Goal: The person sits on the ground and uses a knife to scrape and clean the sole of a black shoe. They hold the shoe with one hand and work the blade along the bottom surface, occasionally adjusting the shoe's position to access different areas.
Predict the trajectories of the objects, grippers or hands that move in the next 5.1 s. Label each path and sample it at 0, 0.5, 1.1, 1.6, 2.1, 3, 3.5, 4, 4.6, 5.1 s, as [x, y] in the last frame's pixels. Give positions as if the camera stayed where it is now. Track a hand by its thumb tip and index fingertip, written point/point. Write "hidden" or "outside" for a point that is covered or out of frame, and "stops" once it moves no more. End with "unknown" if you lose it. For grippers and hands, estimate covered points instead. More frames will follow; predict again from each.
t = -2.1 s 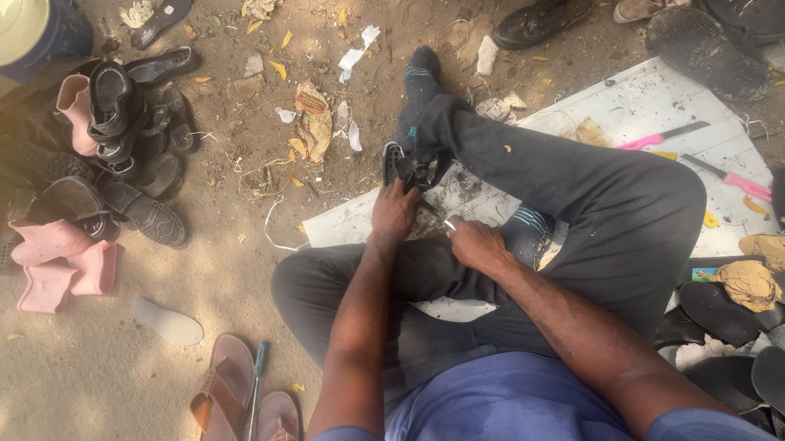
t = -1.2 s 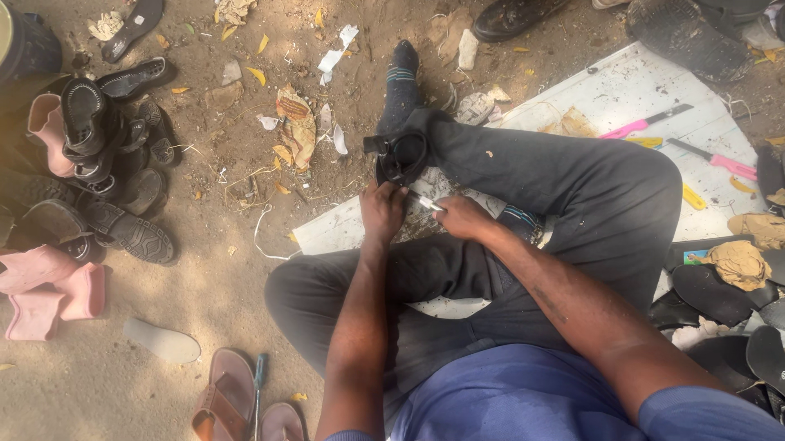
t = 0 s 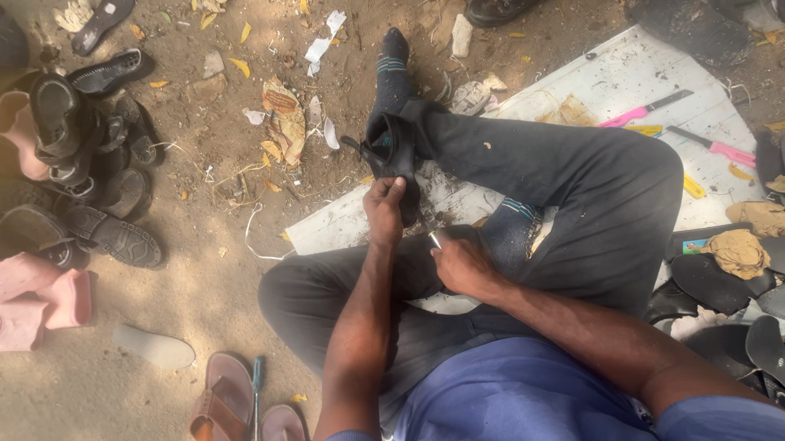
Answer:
yellow-handled knife: [433, 238] [436, 242] [411, 236] [416, 200] [385, 193] [397, 216] [423, 230] [421, 227] [425, 206] [536, 71]
black strapped shoe: [392, 159] [394, 163] [384, 170] [337, 202] [346, 199] [348, 230] [322, 179] [319, 164] hidden hidden
black stitched shoe sole: hidden hidden hidden [392, 187] [392, 187] [392, 187] [392, 187] [392, 187] [378, 185] [164, 156]
left hand: [400, 180]/[404, 183] [398, 180]/[403, 181] [365, 180]/[370, 177] [340, 207]/[324, 210] [338, 206]/[336, 202] [361, 249]/[352, 242] [348, 218]/[314, 202] [346, 179]/[329, 164] [374, 197]/[362, 207] [224, 179]/[218, 185]
right hand: [436, 254]/[439, 244] [438, 261]/[440, 247] [403, 244]/[408, 244] [426, 220]/[425, 207] [395, 207]/[397, 203] [417, 225]/[415, 223] [440, 243]/[428, 225] [445, 240]/[434, 226] [441, 225]/[439, 215] [531, 122]/[545, 128]

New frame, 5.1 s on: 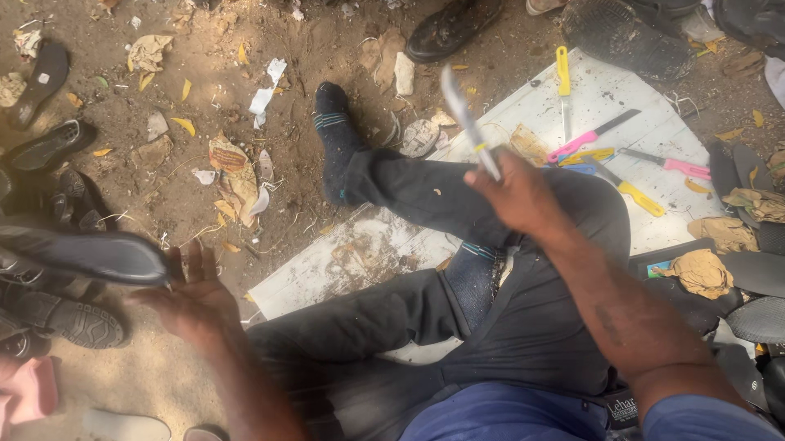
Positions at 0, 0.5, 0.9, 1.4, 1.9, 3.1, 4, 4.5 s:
yellow-handled knife: [470, 126] [701, 14] [659, 45] [356, 275] [395, 242] [329, 255] [354, 255] [339, 262]
worn black leather shoe: [627, 39] [630, 28] [589, 64] [320, 221] [304, 255] [306, 254] stops
left hand: [163, 266]/[163, 264] [281, 234]/[269, 227] [291, 240]/[281, 232] [299, 264]/[314, 251] [295, 270]/[270, 261] [325, 258]/[317, 260] stops
right hand: [471, 176]/[487, 178] [663, 67]/[692, 64] [629, 97]/[657, 94] [364, 267]/[371, 271] [387, 280]/[404, 278] [346, 265]/[343, 249] [363, 259]/[370, 261] [342, 265]/[352, 275]

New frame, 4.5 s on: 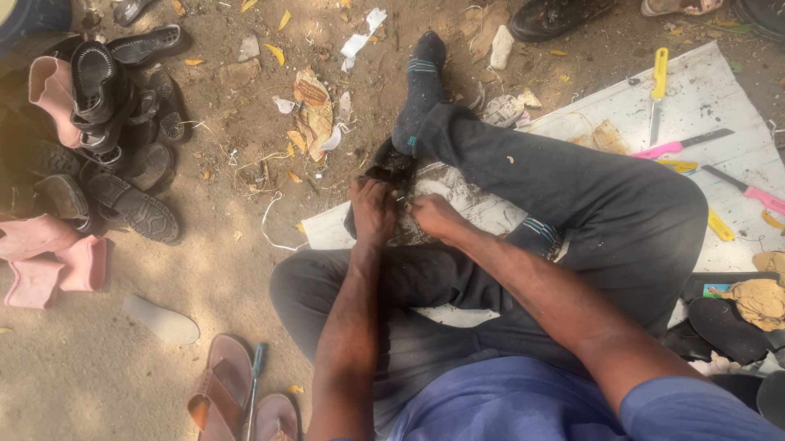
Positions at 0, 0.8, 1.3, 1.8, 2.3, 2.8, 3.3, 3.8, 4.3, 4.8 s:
yellow-handled knife: [405, 203] [414, 221] [407, 221] [415, 240] [425, 236] [471, 249] [478, 246] [467, 249] [460, 230] [466, 217]
worn black leather shoe: [383, 178] [387, 179] [393, 178] [396, 183] [403, 189] [435, 183] [454, 188] [454, 189] [460, 183] [423, 193]
left hand: [393, 191]/[392, 189] [396, 192]/[394, 190] [397, 192]/[395, 192] [385, 211]/[376, 196] [409, 221]/[403, 219] [447, 201]/[445, 206] [453, 187]/[463, 190] [444, 178]/[452, 177] [444, 213]/[459, 193] [443, 202]/[442, 199]
right hand: [407, 206]/[413, 219] [417, 226]/[415, 234] [403, 224]/[405, 238] [422, 259]/[426, 261] [432, 254]/[436, 258] [472, 264]/[476, 267] [477, 265]/[480, 266] [462, 260]/[461, 273] [458, 232]/[452, 227] [467, 229]/[468, 239]

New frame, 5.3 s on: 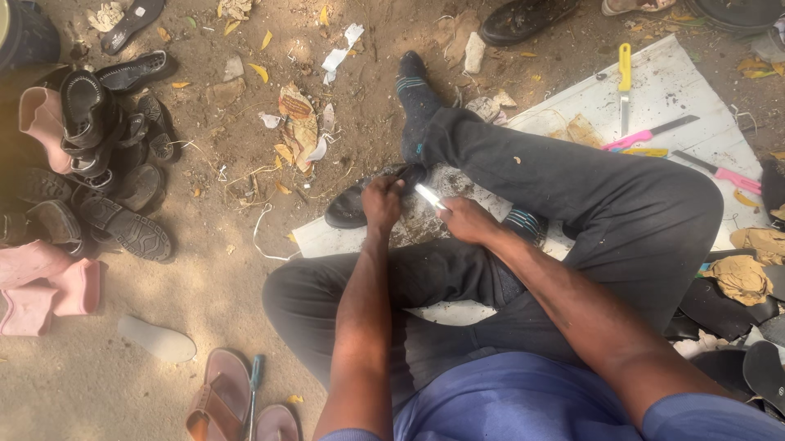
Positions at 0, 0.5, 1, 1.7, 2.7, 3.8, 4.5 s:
yellow-handled knife: [430, 197] [418, 191] [411, 194] [411, 225] [416, 199] [439, 259] [428, 235]
worn black leather shoe: [374, 196] [378, 194] [381, 194] [374, 199] [389, 177] [394, 192] [392, 192]
left hand: [401, 182]/[398, 179] [389, 177]/[389, 180] [385, 182]/[388, 180] [359, 191]/[364, 186] [403, 200]/[396, 209] [406, 200]/[403, 199] [392, 199]/[398, 191]
right hand: [438, 209]/[446, 217] [424, 202]/[427, 207] [415, 202]/[416, 202] [419, 239]/[421, 235] [418, 205]/[423, 204] [443, 272]/[446, 267] [419, 261]/[426, 264]

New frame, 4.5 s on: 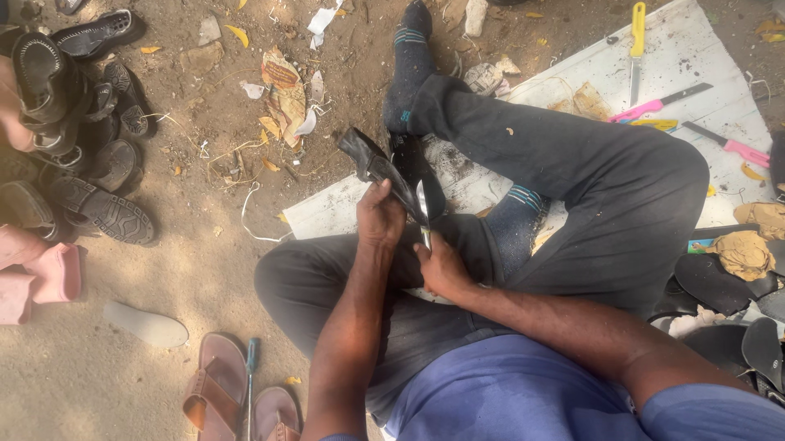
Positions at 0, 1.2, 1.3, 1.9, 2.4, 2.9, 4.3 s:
yellow-handled knife: [424, 220] [399, 208] [396, 206] [437, 223] [398, 206] [418, 207] [394, 220]
worn black leather shoe: [386, 175] [351, 200] [349, 201] [353, 230] [354, 234] [356, 246] [346, 250]
left hand: [387, 184]/[393, 175] [373, 209]/[368, 214] [371, 210]/[367, 214] [386, 233]/[385, 233] [386, 236]/[383, 235] [390, 253]/[386, 247] [372, 256]/[364, 249]
right hand: [416, 248]/[422, 250] [405, 213]/[398, 200] [401, 211]/[394, 197] [461, 233]/[447, 219] [416, 218]/[405, 205] [436, 224]/[424, 208] [422, 245]/[411, 218]

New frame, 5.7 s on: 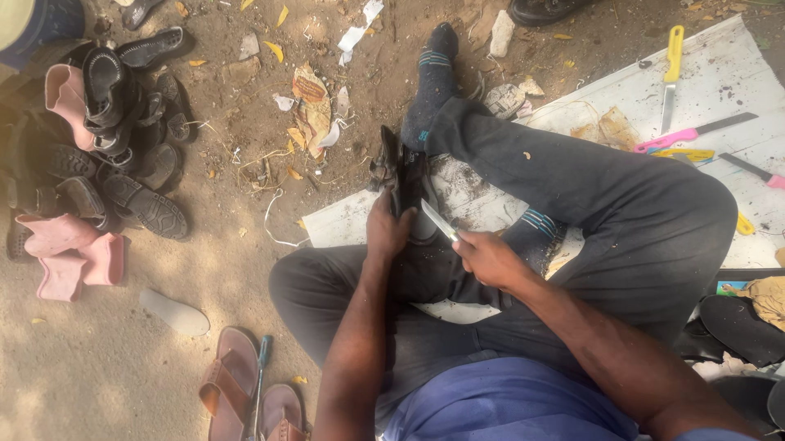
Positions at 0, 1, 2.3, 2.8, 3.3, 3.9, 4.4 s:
yellow-handled knife: [442, 224] [437, 205] [442, 212] outside [555, 68] [435, 166] [456, 197]
black shoe sole: [418, 196] [418, 196] [401, 196] hidden hidden hidden hidden
small pale pink sandal: hidden hidden outside outside outside [366, 175] [389, 211]
left hand: [413, 210]/[386, 186] [402, 189]/[393, 178] [381, 207]/[392, 217] [308, 147]/[297, 138] [355, 141]/[347, 127] [362, 159]/[368, 144] [396, 178]/[403, 182]
right hand: [457, 244]/[457, 255] [452, 223]/[447, 215] [456, 239]/[455, 228] outside outside [434, 193]/[439, 179] [387, 244]/[394, 230]

